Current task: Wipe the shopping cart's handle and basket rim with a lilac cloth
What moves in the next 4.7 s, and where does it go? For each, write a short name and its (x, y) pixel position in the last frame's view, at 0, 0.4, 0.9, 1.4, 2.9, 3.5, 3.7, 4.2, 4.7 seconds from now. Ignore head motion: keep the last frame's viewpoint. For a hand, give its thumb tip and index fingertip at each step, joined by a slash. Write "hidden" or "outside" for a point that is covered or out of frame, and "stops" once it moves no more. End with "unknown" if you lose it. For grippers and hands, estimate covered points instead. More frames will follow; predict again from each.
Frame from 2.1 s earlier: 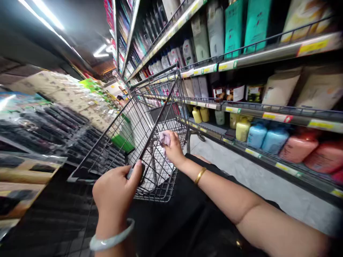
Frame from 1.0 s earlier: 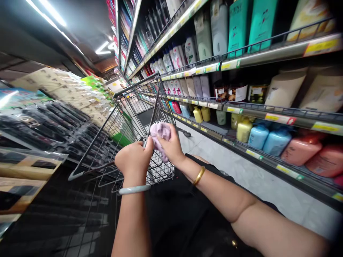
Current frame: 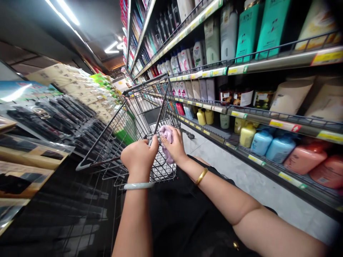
lilac cloth: (167, 138) (167, 139) (165, 141) (166, 141) (173, 148) (172, 149) (165, 141) (164, 128) (174, 145)
right hand: (162, 137)/(166, 127) (166, 140)/(165, 130) (166, 144)/(161, 134) (167, 145)/(160, 135) (167, 148)/(170, 140) (168, 150)/(171, 141) (159, 146)/(162, 134) (160, 131)/(165, 122) (170, 146)/(172, 138)

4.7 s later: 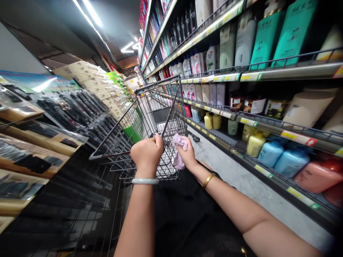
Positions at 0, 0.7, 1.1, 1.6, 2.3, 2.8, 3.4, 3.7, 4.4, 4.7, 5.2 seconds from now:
lilac cloth: (180, 146) (170, 150) (175, 151) (176, 153) (172, 155) (173, 152) (177, 153) (170, 150) (175, 152) (172, 153) (172, 150)
right hand: (175, 146)/(178, 139) (166, 157)/(168, 145) (171, 154)/(173, 144) (172, 155)/(175, 145) (168, 159)/(169, 147) (169, 153)/(171, 143) (171, 153)/(174, 144) (165, 154)/(168, 141) (170, 154)/(172, 143) (168, 157)/(168, 145) (165, 156)/(168, 142)

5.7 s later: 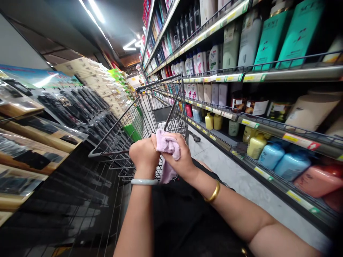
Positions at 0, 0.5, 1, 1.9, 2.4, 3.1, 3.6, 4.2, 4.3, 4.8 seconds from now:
lilac cloth: (168, 147) (170, 148) (169, 150) (170, 151) (171, 151) (174, 152) stops
right hand: (162, 152)/(167, 137) (165, 151)/(169, 139) (163, 156)/(167, 142) (163, 156)/(167, 142) (167, 154)/(170, 141) (169, 153)/(172, 142) stops

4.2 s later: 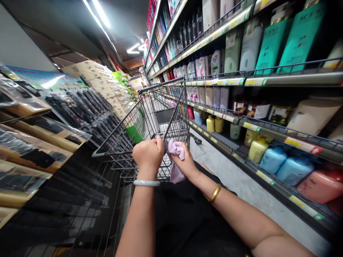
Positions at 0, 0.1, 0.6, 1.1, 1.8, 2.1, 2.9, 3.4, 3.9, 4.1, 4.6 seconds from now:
lilac cloth: (176, 153) (176, 153) (175, 153) (176, 154) (175, 159) (176, 159) (178, 160) (177, 159) (175, 155) (172, 157) (172, 159)
right hand: (171, 155)/(174, 144) (171, 155)/(174, 144) (170, 155)/(173, 145) (171, 155)/(174, 144) (171, 164)/(172, 153) (172, 162)/(174, 151) (173, 163)/(176, 153) (172, 162)/(175, 152) (169, 157)/(174, 145) (165, 161)/(170, 146) (166, 165)/(168, 150)

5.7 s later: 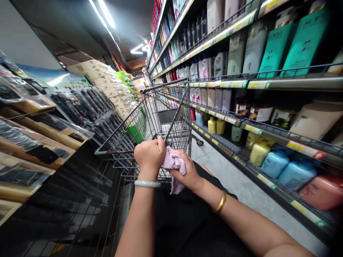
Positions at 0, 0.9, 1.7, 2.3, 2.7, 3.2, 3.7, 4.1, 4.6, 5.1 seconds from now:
right hand: (169, 169)/(171, 155) (174, 163)/(177, 152) (173, 163)/(176, 151) (177, 159)/(180, 150) (176, 160)/(179, 151) (176, 160)/(179, 151) (176, 161)/(179, 151) (174, 162)/(177, 151) (172, 160)/(176, 147) (172, 159)/(176, 147)

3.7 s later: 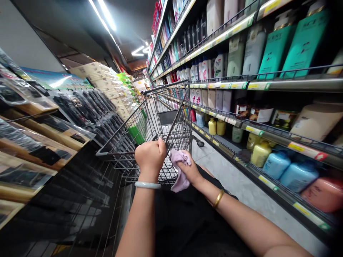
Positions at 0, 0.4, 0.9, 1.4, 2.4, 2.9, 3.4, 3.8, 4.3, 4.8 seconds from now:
lilac cloth: (180, 164) (179, 164) (176, 161) (177, 160) (179, 161) (178, 158) (183, 148) (185, 144) (181, 146) (185, 137)
wire shopping cart: (159, 129) (160, 129) (159, 129) (159, 130) (159, 129) (159, 130) (158, 129) (155, 128) (151, 131) (148, 131)
left hand: (159, 139)/(159, 149) (159, 139)/(158, 149) (159, 139)/(158, 148) (159, 139)/(158, 149) (159, 139)/(159, 148) (161, 135)/(161, 143) (169, 129)/(167, 137) (172, 126)/(170, 134) (160, 129)/(159, 138) (171, 125)/(170, 133)
right hand: (176, 162)/(179, 152) (175, 163)/(178, 152) (173, 161)/(176, 148) (172, 160)/(176, 148) (173, 163)/(176, 152) (175, 158)/(177, 148) (180, 147)/(183, 138) (181, 141)/(184, 133) (177, 143)/(181, 135) (179, 137)/(187, 128)

